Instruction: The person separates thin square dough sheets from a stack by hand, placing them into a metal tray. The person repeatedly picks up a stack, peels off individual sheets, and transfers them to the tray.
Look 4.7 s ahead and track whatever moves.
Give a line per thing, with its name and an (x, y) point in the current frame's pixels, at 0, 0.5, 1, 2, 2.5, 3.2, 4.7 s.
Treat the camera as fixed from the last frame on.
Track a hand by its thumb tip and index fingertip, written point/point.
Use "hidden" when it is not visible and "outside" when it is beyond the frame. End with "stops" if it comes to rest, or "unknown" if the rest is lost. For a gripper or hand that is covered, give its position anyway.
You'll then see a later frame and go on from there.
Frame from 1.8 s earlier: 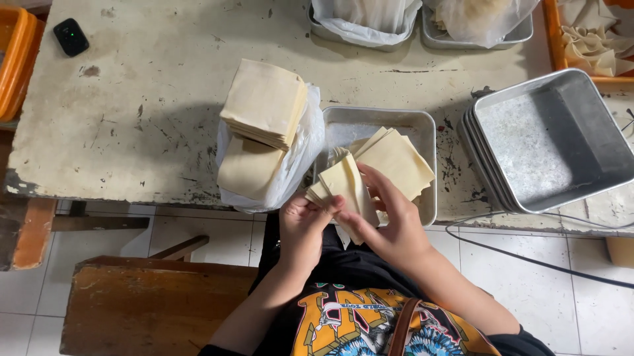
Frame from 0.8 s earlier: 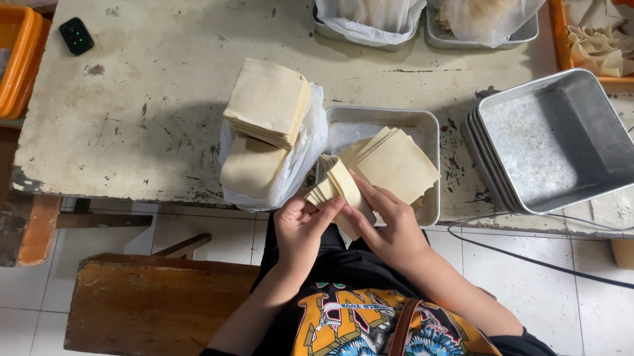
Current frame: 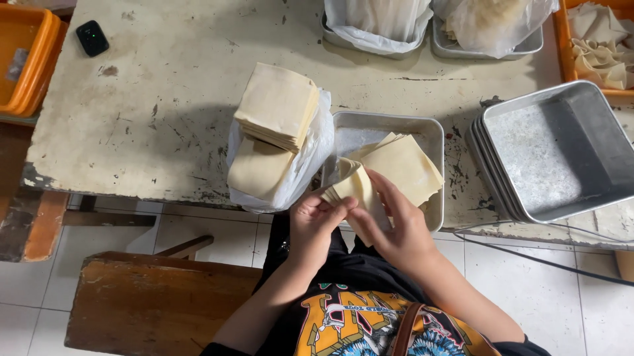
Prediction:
left hand: (353, 205)/(346, 193) (344, 199)/(340, 189) (363, 196)/(355, 185) (341, 192)/(336, 188) (356, 197)/(351, 189) (354, 198)/(342, 180) (355, 196)/(351, 193)
right hand: (354, 213)/(369, 173) (370, 200)/(381, 167) (368, 210)/(368, 178) (409, 166)/(422, 138) (360, 214)/(368, 180) (370, 202)/(363, 184) (379, 202)/(371, 190)

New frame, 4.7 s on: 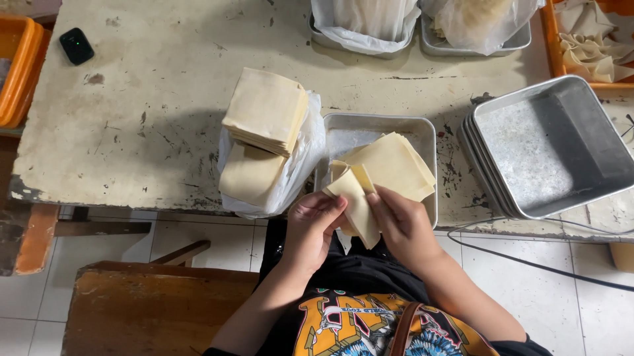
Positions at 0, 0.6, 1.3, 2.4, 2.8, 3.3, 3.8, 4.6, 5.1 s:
small stack of dough sheets: (354, 203) (349, 203) (363, 196) (387, 172) hidden hidden hidden hidden hidden
small stack of dough sheets: (250, 175) (250, 175) (250, 175) (250, 175) (250, 175) (250, 175) (241, 172) (342, 208) (377, 207)
square dough sheet: hidden hidden hidden hidden hidden hidden hidden (300, 247) (278, 235)
left hand: (347, 198)/(343, 195) (353, 195)/(347, 197) (362, 193)/(358, 190) (351, 177)/(351, 157) (264, 190)/(242, 171) (259, 206)/(240, 168) (248, 188)/(240, 173) (297, 240)/(280, 233) (279, 235)/(272, 222)
right hand: (373, 203)/(364, 191) (348, 228)/(359, 189) (370, 261)/(373, 176) (402, 172)/(418, 150) (321, 208)/(315, 198) (247, 207)/(242, 178) (260, 186)/(246, 170) (363, 186)/(359, 174) (401, 191)/(401, 177)

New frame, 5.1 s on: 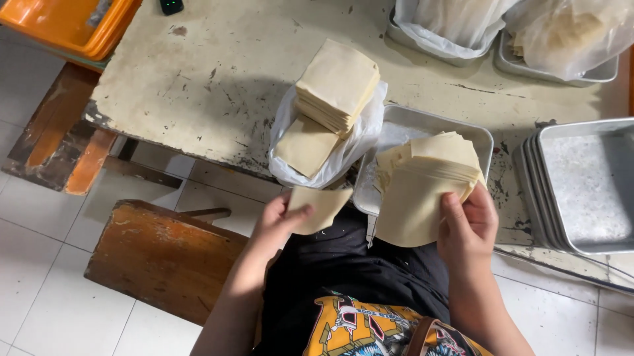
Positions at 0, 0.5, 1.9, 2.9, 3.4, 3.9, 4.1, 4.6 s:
small stack of dough sheets: (424, 201) (381, 171) (308, 193) (404, 170) (393, 166) (387, 167) (402, 163) (400, 166)
left hand: (320, 207)/(313, 196) (392, 173)/(389, 166) (291, 186)/(302, 181) (405, 173)/(397, 166) (383, 166)/(375, 166) (377, 165)/(370, 163) (394, 170)/(387, 169) (403, 168)/(394, 158)
right hand: (453, 191)/(455, 178) (373, 197)/(372, 179) (481, 172)/(496, 153) (446, 179)/(434, 159) (442, 171)/(462, 149) (465, 151)/(498, 121) (389, 196)/(426, 146) (423, 175)/(464, 138)

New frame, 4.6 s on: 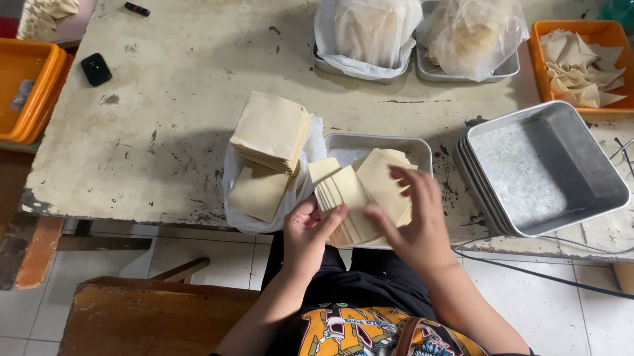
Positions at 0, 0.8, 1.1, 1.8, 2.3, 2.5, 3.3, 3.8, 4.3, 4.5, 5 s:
small stack of dough sheets: (342, 203) (344, 206) (332, 203) (332, 204) (344, 209) (340, 209) (338, 210) (345, 209) (334, 216) (328, 215) (350, 215)
square dough sheet: hidden (373, 189) (389, 185) hidden hidden hidden hidden hidden hidden hidden hidden
square dough sheet: hidden hidden hidden hidden (365, 209) (379, 197) hidden hidden hidden hidden hidden
left hand: (344, 204)/(337, 193) (337, 209)/(333, 196) (322, 206)/(317, 194) (326, 205)/(321, 195) (344, 213)/(340, 208) (332, 209)/(326, 205) (328, 206)/(325, 199) (348, 210)/(342, 210) (332, 212)/(325, 203) (324, 208)/(319, 200) (349, 212)/(347, 206)
right hand: (363, 208)/(390, 167) (380, 195)/(379, 171) (396, 180)/(417, 146) (394, 180)/(404, 151) (358, 225)/(361, 195) (399, 182)/(400, 175) (392, 179)/(399, 169) (348, 231)/(357, 194) (412, 177)/(408, 180) (401, 176)/(414, 178) (360, 220)/(360, 196)

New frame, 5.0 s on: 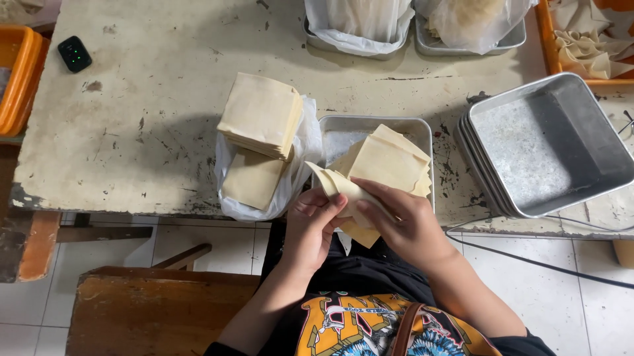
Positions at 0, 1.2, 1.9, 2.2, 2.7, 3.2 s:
small stack of dough sheets: (347, 201) (355, 187) (350, 199) (305, 188) (376, 170) hidden
square dough sheet: hidden hidden (378, 194) (378, 176) hidden hidden
left hand: (345, 198)/(343, 192) (335, 184)/(342, 183) (347, 198)/(349, 196) (275, 183)/(285, 176) (333, 154)/(322, 130) (269, 194)/(242, 172)
right hand: (356, 207)/(355, 182) (406, 162)/(404, 137) (396, 188)/(378, 168) (403, 161)/(419, 136) (400, 174)/(420, 141) (280, 228)/(272, 214)

